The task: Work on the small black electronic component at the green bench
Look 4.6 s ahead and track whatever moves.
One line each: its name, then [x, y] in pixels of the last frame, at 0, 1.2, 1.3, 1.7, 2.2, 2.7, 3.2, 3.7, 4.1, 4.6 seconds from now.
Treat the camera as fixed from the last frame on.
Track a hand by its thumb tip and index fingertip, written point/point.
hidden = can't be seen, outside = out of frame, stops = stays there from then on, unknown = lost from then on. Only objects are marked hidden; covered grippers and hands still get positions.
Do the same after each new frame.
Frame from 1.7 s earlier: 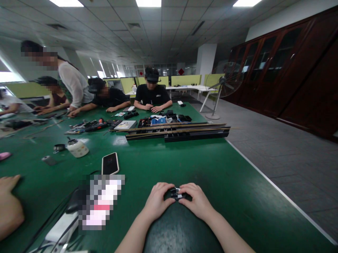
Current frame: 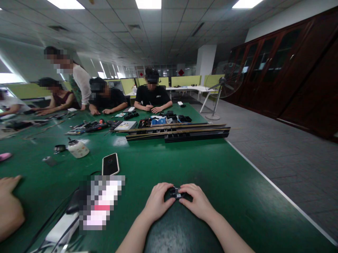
small circuit board piece: hidden hidden hidden hidden hidden hidden hidden [183, 190] [187, 185] [190, 180]
right hand: [181, 201]/[178, 194] [182, 199]/[179, 189] [182, 198]/[179, 189] [182, 197]/[179, 189] [182, 201]/[178, 193] [181, 201]/[178, 195] [180, 199]/[178, 194] [184, 193]/[182, 189] [186, 187]/[185, 184] [191, 183]/[190, 176]

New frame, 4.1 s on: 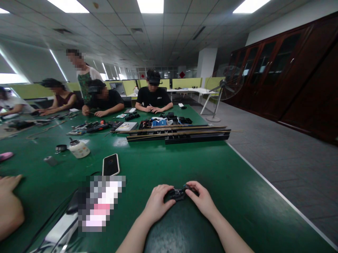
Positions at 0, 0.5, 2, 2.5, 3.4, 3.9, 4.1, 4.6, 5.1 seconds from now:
small circuit board piece: [187, 187] [190, 181] [198, 177] [198, 177] [179, 193] hidden hidden hidden hidden
right hand: [186, 189]/[186, 186] [192, 185]/[191, 178] [200, 180]/[199, 175] [200, 179]/[199, 175] [181, 198]/[178, 193] [180, 201]/[176, 196] [180, 203]/[176, 195] stops

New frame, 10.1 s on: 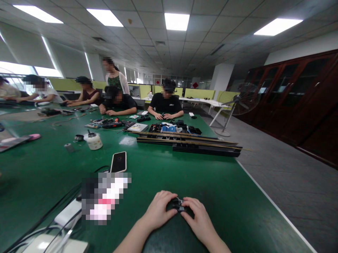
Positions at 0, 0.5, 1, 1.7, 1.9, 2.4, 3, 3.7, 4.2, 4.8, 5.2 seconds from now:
small circuit board piece: hidden hidden [189, 201] [197, 196] [198, 196] [202, 194] [202, 193] [198, 194] [182, 202] hidden hidden
right hand: [183, 212]/[181, 207] [185, 209]/[183, 205] [189, 204]/[189, 200] [199, 198]/[197, 193] [200, 197]/[199, 192] [205, 195]/[203, 191] [205, 196]/[204, 192] [199, 198]/[199, 193] [184, 210]/[182, 204] [184, 213]/[180, 206] [186, 213]/[182, 202]

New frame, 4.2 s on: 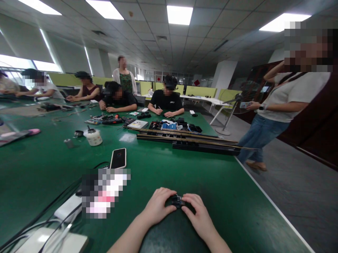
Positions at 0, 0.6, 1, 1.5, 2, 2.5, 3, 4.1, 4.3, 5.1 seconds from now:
left hand: [175, 208]/[177, 195] [176, 208]/[177, 195] [174, 206]/[177, 193] [173, 203]/[176, 190] [172, 201]/[176, 191] [172, 202]/[176, 192] [172, 204]/[176, 191] [173, 205]/[176, 192] [172, 205]/[177, 192] [169, 205]/[177, 192]

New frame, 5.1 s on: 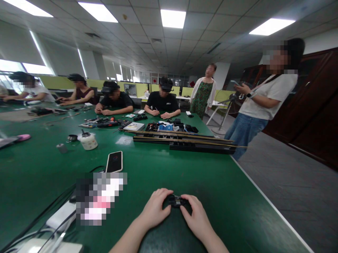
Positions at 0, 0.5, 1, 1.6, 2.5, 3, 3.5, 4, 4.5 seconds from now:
small circuit board piece: hidden hidden hidden hidden [184, 200] [191, 194] [193, 193] stops
left hand: [166, 207]/[174, 194] [164, 206]/[173, 193] [169, 206]/[174, 194] [173, 211]/[174, 197] stops
right hand: [184, 206]/[180, 198] [184, 206]/[180, 198] [183, 206]/[180, 198] [180, 212]/[178, 206] [185, 203]/[184, 199] [192, 197]/[191, 192] [195, 195]/[194, 190] stops

